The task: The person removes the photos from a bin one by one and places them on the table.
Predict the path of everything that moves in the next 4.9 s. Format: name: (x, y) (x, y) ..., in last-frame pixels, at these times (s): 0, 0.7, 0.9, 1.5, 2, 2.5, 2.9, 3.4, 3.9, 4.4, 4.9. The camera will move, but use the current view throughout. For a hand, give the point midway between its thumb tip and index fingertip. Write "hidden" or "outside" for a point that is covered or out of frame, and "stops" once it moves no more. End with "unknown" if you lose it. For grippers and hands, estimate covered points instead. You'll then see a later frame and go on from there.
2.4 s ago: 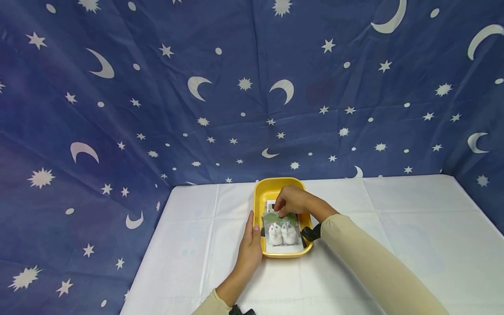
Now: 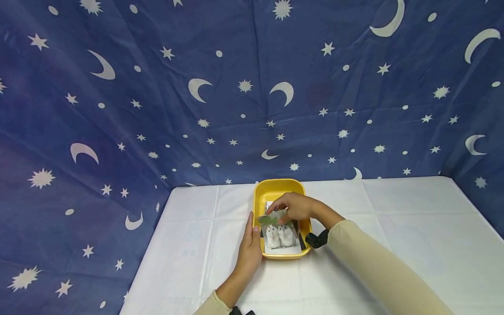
photo of two white hamsters: (280, 233) (312, 197) (323, 194) (326, 202) (324, 205) stops
right hand: (272, 218) (312, 180) (324, 177) (326, 186) (323, 189) (327, 187) (315, 181) (274, 198) (269, 215) stops

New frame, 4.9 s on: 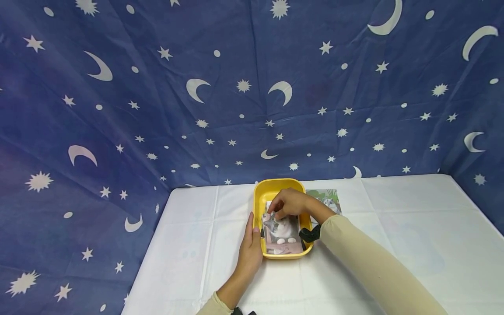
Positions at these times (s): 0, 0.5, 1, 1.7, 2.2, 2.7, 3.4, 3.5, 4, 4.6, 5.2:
photo of gray-and-white cat on pink: (283, 233) (281, 230) (280, 230) (325, 213) (343, 232) (336, 247) stops
right hand: (272, 217) (273, 215) (275, 217) (328, 195) (341, 211) (334, 226) (340, 220) (343, 218) (324, 199) (270, 201) (266, 218)

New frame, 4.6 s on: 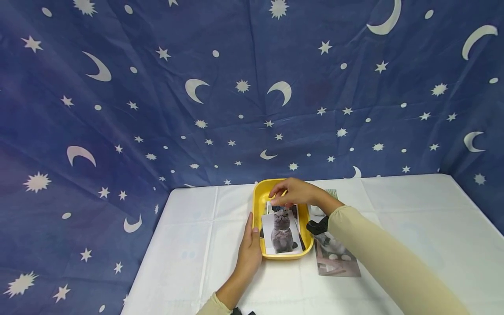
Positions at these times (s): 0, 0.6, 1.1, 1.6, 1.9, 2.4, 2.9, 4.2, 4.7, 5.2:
photo of dark gray cat: (282, 232) (281, 234) (283, 233) (281, 231) (281, 229) (289, 219) (336, 218) (378, 247) stops
right hand: (270, 201) (266, 218) (267, 218) (272, 212) (274, 213) (288, 202) (334, 199) (374, 225) (374, 227) (365, 216)

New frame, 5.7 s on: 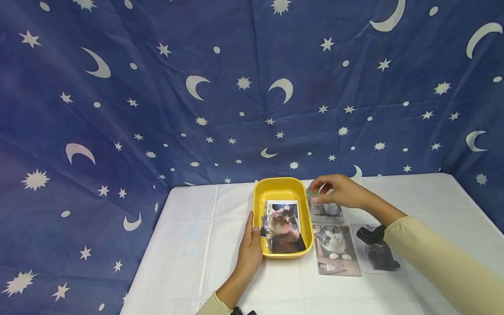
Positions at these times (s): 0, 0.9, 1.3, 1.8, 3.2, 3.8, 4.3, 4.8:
dark photo of brown animal: (285, 229) (285, 229) (285, 230) (283, 232) (331, 194) (365, 198) (361, 198) (359, 201)
right hand: (309, 197) (269, 211) (271, 216) (270, 219) (332, 178) (362, 182) (357, 183) (354, 186)

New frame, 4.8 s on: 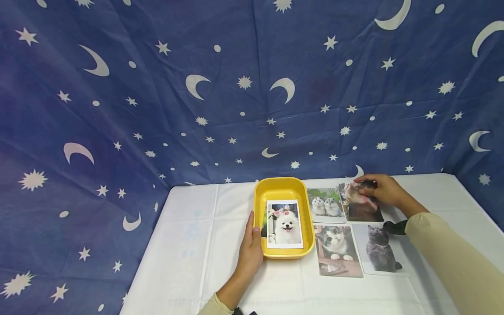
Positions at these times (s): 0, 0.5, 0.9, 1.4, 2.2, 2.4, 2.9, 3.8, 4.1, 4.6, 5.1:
photo of white puppy: (284, 224) (284, 224) (284, 224) (284, 224) (284, 229) (283, 230) (281, 231) (280, 226) (293, 216) (363, 211) (426, 230)
right hand: (356, 186) (356, 182) (328, 175) (277, 188) (270, 205) (271, 208) (272, 211) (276, 207) (291, 195) (364, 190) (418, 205)

